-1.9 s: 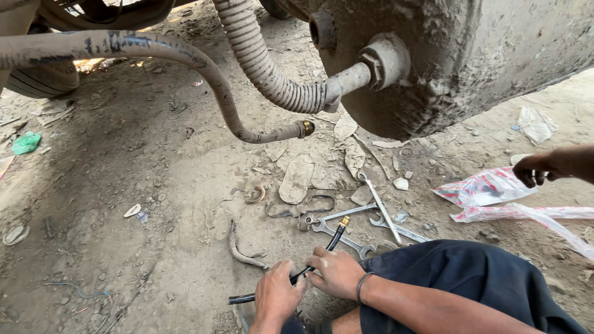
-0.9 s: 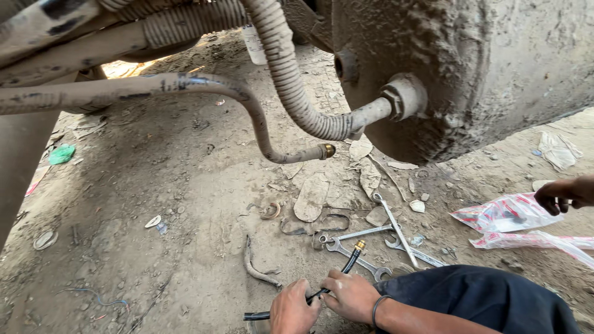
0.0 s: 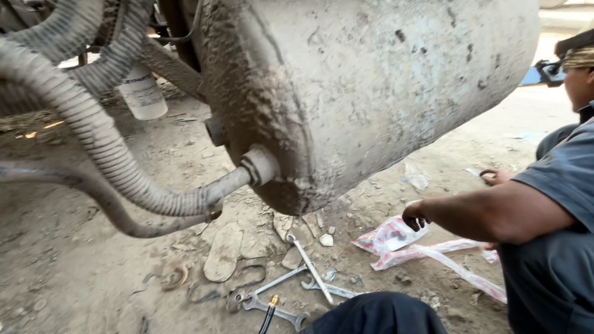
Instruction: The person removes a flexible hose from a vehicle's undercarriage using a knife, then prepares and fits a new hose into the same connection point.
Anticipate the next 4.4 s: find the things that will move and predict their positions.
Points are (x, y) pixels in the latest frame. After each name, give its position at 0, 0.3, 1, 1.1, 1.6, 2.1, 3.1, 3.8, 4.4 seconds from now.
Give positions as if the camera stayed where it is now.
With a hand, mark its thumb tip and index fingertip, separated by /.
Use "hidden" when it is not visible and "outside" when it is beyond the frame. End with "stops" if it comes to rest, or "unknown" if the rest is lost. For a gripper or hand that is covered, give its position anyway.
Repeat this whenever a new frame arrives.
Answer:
black hose with brass fitting: outside (266, 325) outside outside outside outside outside outside outside

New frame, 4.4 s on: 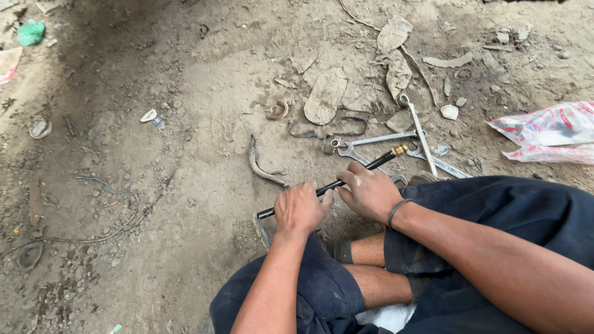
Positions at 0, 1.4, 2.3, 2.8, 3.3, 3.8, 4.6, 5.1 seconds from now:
right hand: (330, 187)/(333, 172) (330, 190)/(331, 166) (331, 192)/(332, 167) (332, 194)/(333, 173) (333, 197)/(334, 177) (334, 197)/(334, 176) (336, 199)/(335, 178) (338, 201)/(335, 184)

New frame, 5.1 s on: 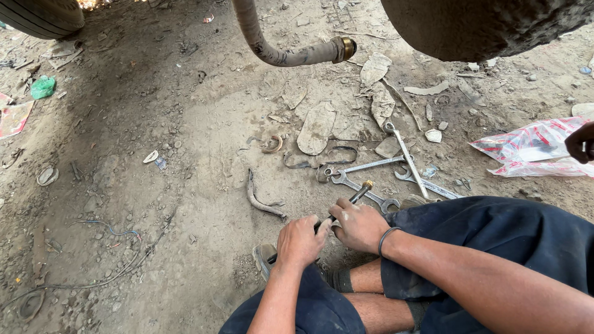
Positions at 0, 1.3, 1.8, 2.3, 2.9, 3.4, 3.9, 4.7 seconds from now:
black hose with brass fitting: (323, 223) (337, 217) (311, 206) (310, 206) (314, 210) (307, 204) (295, 215) (292, 228)
left hand: (330, 224)/(316, 231) (334, 234)/(324, 224) (311, 213)/(300, 216) (309, 215)/(301, 218) (311, 219)/(300, 217) (296, 213)/(293, 217) (273, 197)/(284, 187) (288, 197)/(295, 214)
right hand: (335, 228)/(331, 211) (343, 214)/(334, 186) (339, 219)/(329, 181) (333, 211)/(333, 176) (328, 211)/(331, 194) (342, 191)/(350, 188) (317, 219)/(323, 235) (312, 248)/(326, 256)

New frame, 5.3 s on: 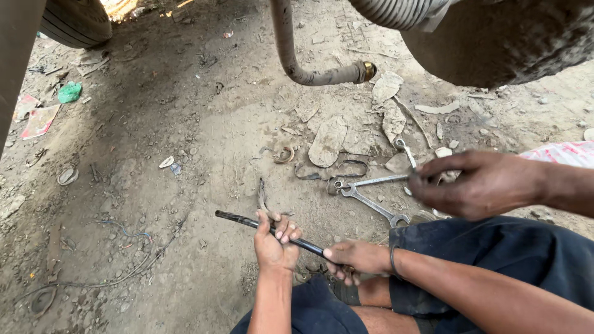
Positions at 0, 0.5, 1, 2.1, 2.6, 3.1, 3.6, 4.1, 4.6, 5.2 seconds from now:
black hose with brass fitting: (297, 241) (298, 238) (300, 242) (300, 241) (307, 246) (323, 258) (313, 238) (318, 248) (318, 253) (302, 235)
left hand: (257, 209)/(276, 219) (286, 207)/(296, 224) (273, 210)/(288, 222) (274, 207)/(286, 220) (269, 206)/(284, 219) (308, 207)/(311, 226) (247, 208)/(262, 219) (282, 204)/(295, 218) (303, 203)/(307, 220) (227, 211)/(248, 219)
right hand: (318, 250)/(330, 272) (321, 258)/(338, 278) (316, 254)/(327, 275) (317, 248)/(335, 268) (316, 249)/(341, 269) (327, 258)/(353, 276) (325, 235)/(349, 258) (321, 253)/(337, 256) (320, 260)/(340, 264) (318, 238)/(338, 257)

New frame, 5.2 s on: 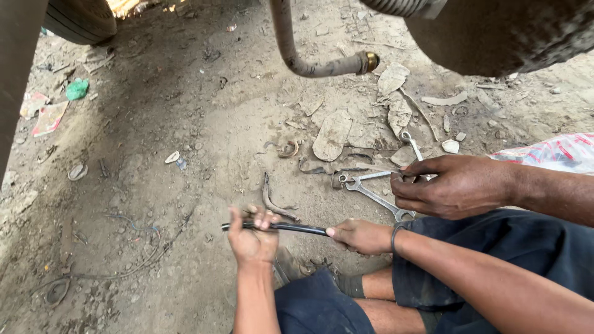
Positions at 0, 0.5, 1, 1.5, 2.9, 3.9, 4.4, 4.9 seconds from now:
black hose with brass fitting: (306, 229) (321, 256) (303, 231) (313, 254) (340, 248) (334, 258) stops
flat metal knife blade: (390, 171) (390, 171) (390, 171) hidden (369, 198) (316, 162) (309, 49) (295, 5)
left hand: (232, 206)/(253, 213) (294, 196)/(300, 215) (235, 204)/(255, 210) (279, 195)/(290, 213) (346, 189)/(352, 198) (280, 145)/(276, 134) outside outside/(200, 9)
right hand: (322, 232)/(343, 251) (332, 261)/(352, 270) (323, 236)/(341, 256) (336, 259)/(357, 272) (346, 242)/(350, 222) (318, 177)/(316, 171) (308, 77)/(299, 84) (296, 29)/(287, 36)

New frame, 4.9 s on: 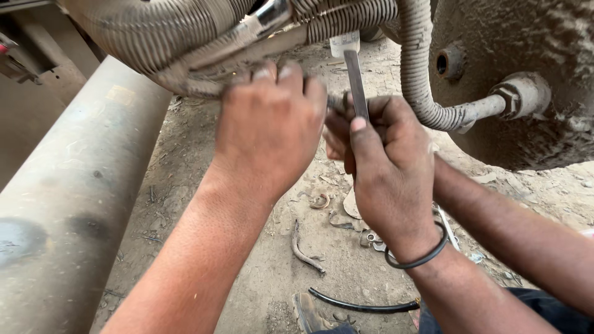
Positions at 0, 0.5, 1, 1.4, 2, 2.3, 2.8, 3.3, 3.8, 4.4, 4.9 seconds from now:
flat metal knife blade: (356, 97) (370, 115) (381, 124) (379, 125) (379, 125) (378, 127) (380, 125) (382, 124) stops
left hand: (313, 89)/(293, 95) (336, 110)/(321, 117) (361, 138)/(339, 128) (359, 137)/(342, 129) (365, 143)/(342, 128) (358, 140)/(341, 126) (361, 140)/(342, 126) (365, 142)/(343, 127) stops
right hand: (361, 117)/(352, 120) (370, 132)/(361, 135) (376, 142)/(374, 145) (372, 142)/(371, 142) (371, 144)/(370, 145) (371, 145)/(369, 142) (371, 144)/(370, 141) (374, 143)/(372, 142) stops

